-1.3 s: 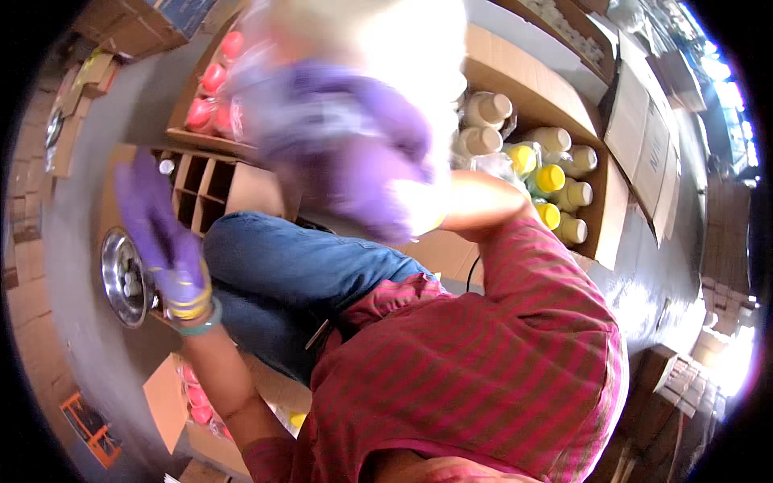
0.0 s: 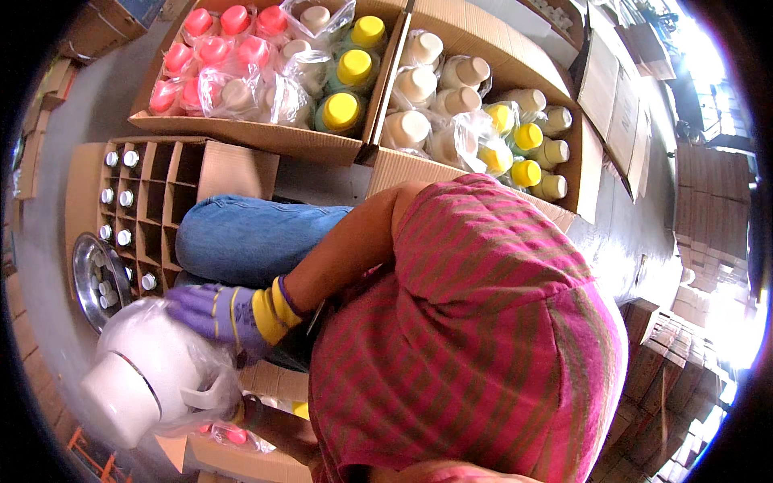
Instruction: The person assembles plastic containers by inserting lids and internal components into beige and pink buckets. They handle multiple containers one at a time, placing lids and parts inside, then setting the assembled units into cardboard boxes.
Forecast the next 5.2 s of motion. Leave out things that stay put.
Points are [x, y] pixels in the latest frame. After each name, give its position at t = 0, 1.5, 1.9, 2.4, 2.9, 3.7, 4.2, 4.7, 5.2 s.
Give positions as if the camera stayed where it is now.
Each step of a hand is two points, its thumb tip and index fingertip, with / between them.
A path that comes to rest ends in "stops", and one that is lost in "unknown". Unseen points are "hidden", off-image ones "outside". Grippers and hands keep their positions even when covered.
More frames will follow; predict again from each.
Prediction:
beige plastic thermos body: [155, 372] [290, 288] [262, 318] [269, 299] [284, 309] [276, 331] [263, 265] stops
beige screw-on base with black center: hidden [204, 280] [172, 321] [173, 302] [178, 311] [192, 327] [193, 315] [193, 315] [168, 306]
clear plastic bag: [193, 380] [153, 297] [264, 283] stops
left hand: [187, 363]/[178, 357] [122, 352]/[115, 327] [148, 392]/[151, 352] [148, 367]/[139, 328] [143, 374]/[141, 331] [126, 350]/[126, 312] [177, 468]/[137, 438] [129, 381]/[117, 346] [161, 402]/[121, 363]
right hand: [246, 370]/[168, 307] [196, 282]/[177, 278] [216, 290]/[208, 291] [115, 300]/[135, 317] [146, 331]/[147, 331] [178, 373]/[157, 351] [117, 85]/[106, 112] [130, 105]/[111, 111] [147, 241]/[112, 241]

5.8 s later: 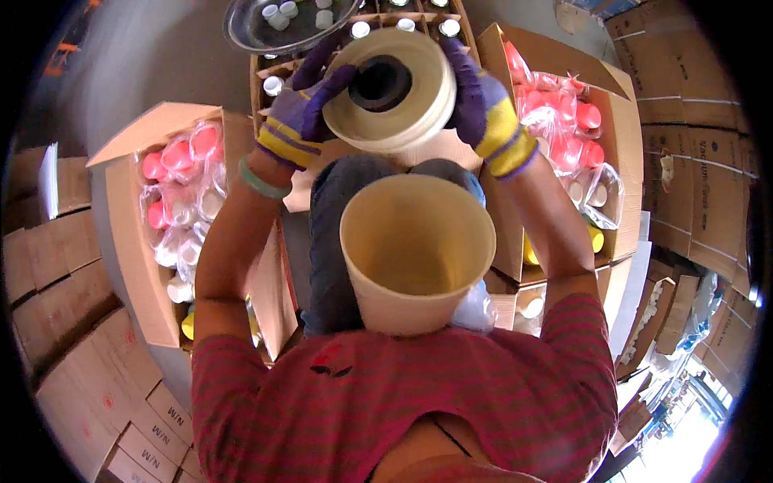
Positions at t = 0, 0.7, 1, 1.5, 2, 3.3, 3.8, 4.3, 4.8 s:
beige screw-on base with black center: [386, 89] [370, 80] [367, 79] [353, 94] [332, 60] [351, 95] [355, 83] [357, 80] [343, 85]
silvered glass thermos liner: [406, 27] [406, 27] [406, 27] [417, 35] [447, 65] [392, 224] [407, 233] [407, 256] [390, 264]
left hand: [345, 94]/[353, 67] [355, 67]/[346, 65] [354, 71]/[342, 68] [343, 86]/[315, 84] [403, 19]/[440, 32] [362, 105]/[355, 80] [355, 91]/[349, 64] [337, 78]/[331, 46] [307, 67]/[312, 36]
right hand: [429, 92]/[435, 42] [375, 88]/[369, 65] [373, 81]/[374, 60] [410, 42]/[418, 28] [464, 103]/[484, 6] [430, 241]/[403, 205] [453, 237]/[389, 208] [429, 261]/[400, 224] [395, 271]/[406, 231]

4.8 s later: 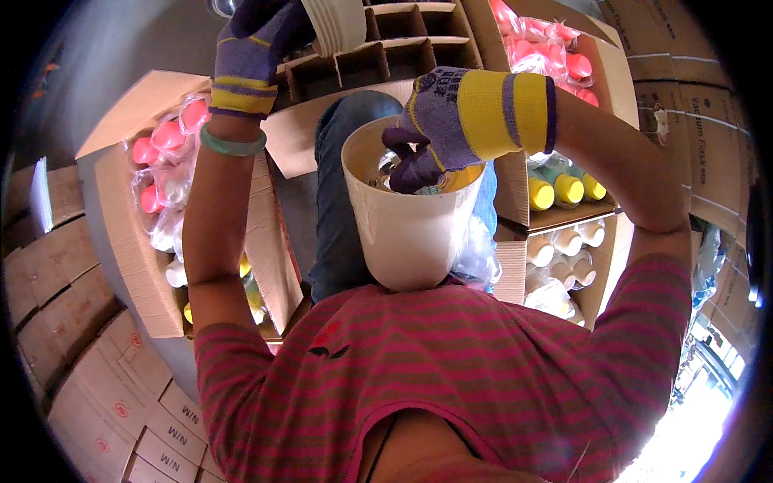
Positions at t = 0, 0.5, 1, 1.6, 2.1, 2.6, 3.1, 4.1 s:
beige plastic thermos body: [411, 217] [411, 217] [411, 217] [421, 215] [432, 215] [428, 209] [425, 207] [414, 221]
beige screw-on base with black center: [332, 21] [395, 7] [415, 107] [424, 124] [436, 117] [432, 116] [427, 115] [430, 139]
silvered glass thermos liner: [399, 169] [416, 150] hidden hidden hidden hidden hidden hidden
left hand: [297, 0]/outside [369, 0]/outside [315, 78]/[342, 45] [357, 98]/[405, 97] [339, 61]/[363, 32] [375, 84]/[416, 69] [356, 92]/[405, 51] [392, 109]/[427, 70]
right hand: [403, 188]/[410, 153] [424, 29]/outside [491, 157]/[455, 99] [504, 148]/[464, 108] [535, 99]/[485, 64] [493, 115]/[482, 81] [473, 120]/[468, 71] [473, 137]/[442, 104]

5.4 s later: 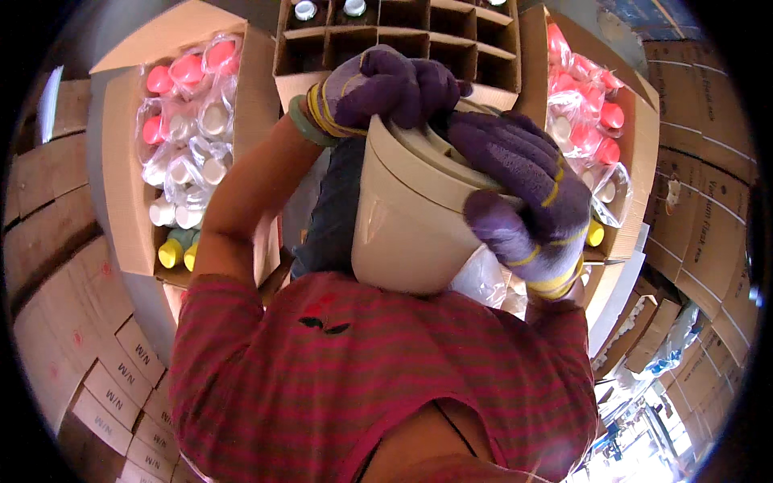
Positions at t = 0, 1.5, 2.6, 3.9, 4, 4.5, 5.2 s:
beige plastic thermos body: [417, 223] [376, 236] [401, 164] [437, 212] [441, 217] [437, 214] [435, 234]
beige screw-on base with black center: [441, 145] [323, 183] hidden [453, 160] [459, 164] [468, 159] [458, 190]
two-pronged metal tool: hidden hidden hidden hidden hidden [482, 114] [471, 192]
left hand: [396, 121]/[420, 127] [339, 215]/[344, 142] [407, 19]/[432, 4] [401, 215]/[403, 157] [406, 219]/[410, 160] [463, 235]/[458, 182] [417, 249]/[414, 205]
right hand: [482, 253]/[472, 138] [472, 220]/[467, 198] [403, 292]/[406, 277] [482, 108]/[463, 92] [488, 115]/[469, 98] [474, 120]/[478, 123] [467, 165]/[460, 132]

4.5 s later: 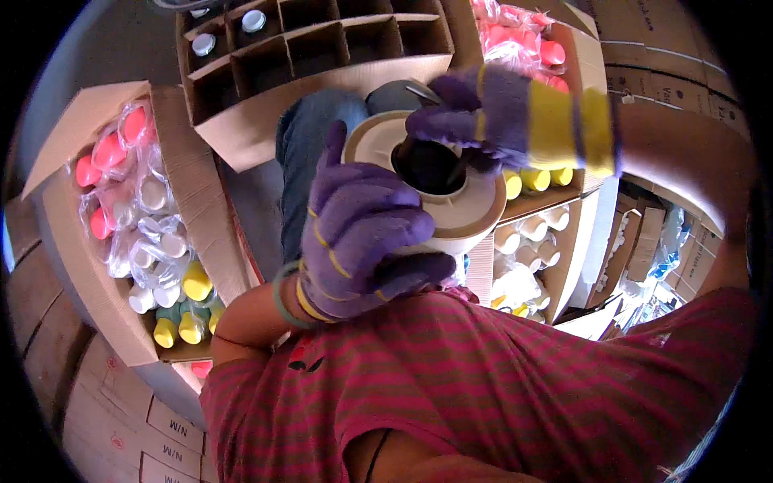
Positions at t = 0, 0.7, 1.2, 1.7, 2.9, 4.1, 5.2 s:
beige plastic thermos body: [411, 248] [414, 268] [419, 245] [420, 234] [421, 248] [417, 218] [368, 213]
beige screw-on base with black center: [426, 176] [425, 214] [449, 168] [442, 154] [433, 175] [415, 138] [357, 137]
clear plastic bag: [455, 274] [455, 274] [455, 274] [455, 274] [455, 274] [460, 60] [371, 197]
two-pronged metal tool: [432, 130] [441, 220] [447, 119] [475, 145] [439, 24] hidden [395, 65]
left hand: [445, 267]/[428, 225] [404, 297]/[390, 266] [449, 259]/[436, 198] [414, 254]/[389, 152] [422, 266]/[391, 186] [371, 32]/[386, 33] [344, 295]/[349, 282]
right hand: [428, 144]/[430, 138] [430, 192]/[412, 156] [429, 155]/[426, 113] [502, 149]/[472, 124] [416, 53]/[420, 57] outside [431, 279]/[424, 269]

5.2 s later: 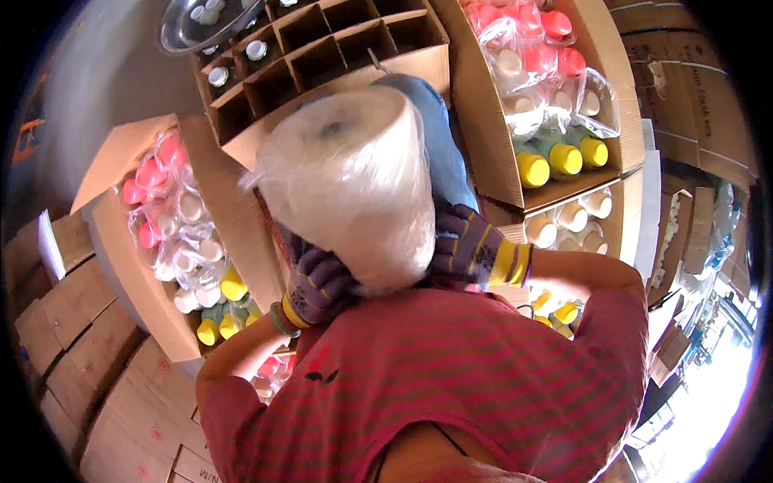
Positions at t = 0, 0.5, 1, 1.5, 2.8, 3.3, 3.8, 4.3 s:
beige plastic thermos body: [362, 205] [323, 156] [405, 58] [606, 192] [618, 163] [557, 62] [541, 63] [541, 63]
clear plastic bag: [350, 187] [288, 233] [394, 101] [602, 191] [616, 157] [549, 56] [539, 70] [539, 70]
pink thermos in clear plastic bag: [540, 60] [540, 60] [540, 60] [540, 60] [568, 20] outside [283, 116] [260, 245]
left hand: [352, 289]/[351, 275] [392, 284]/[316, 227] [530, 311]/[451, 220] [488, 73]/[479, 53] outside unknown
right hand: [442, 268]/[433, 257] [484, 192]/[472, 162] [519, 143]/[516, 124] [601, 225]/[606, 221] [596, 193]/[595, 191] [553, 82]/[555, 85] [408, 171]/[408, 38] [399, 219]/[414, 72]

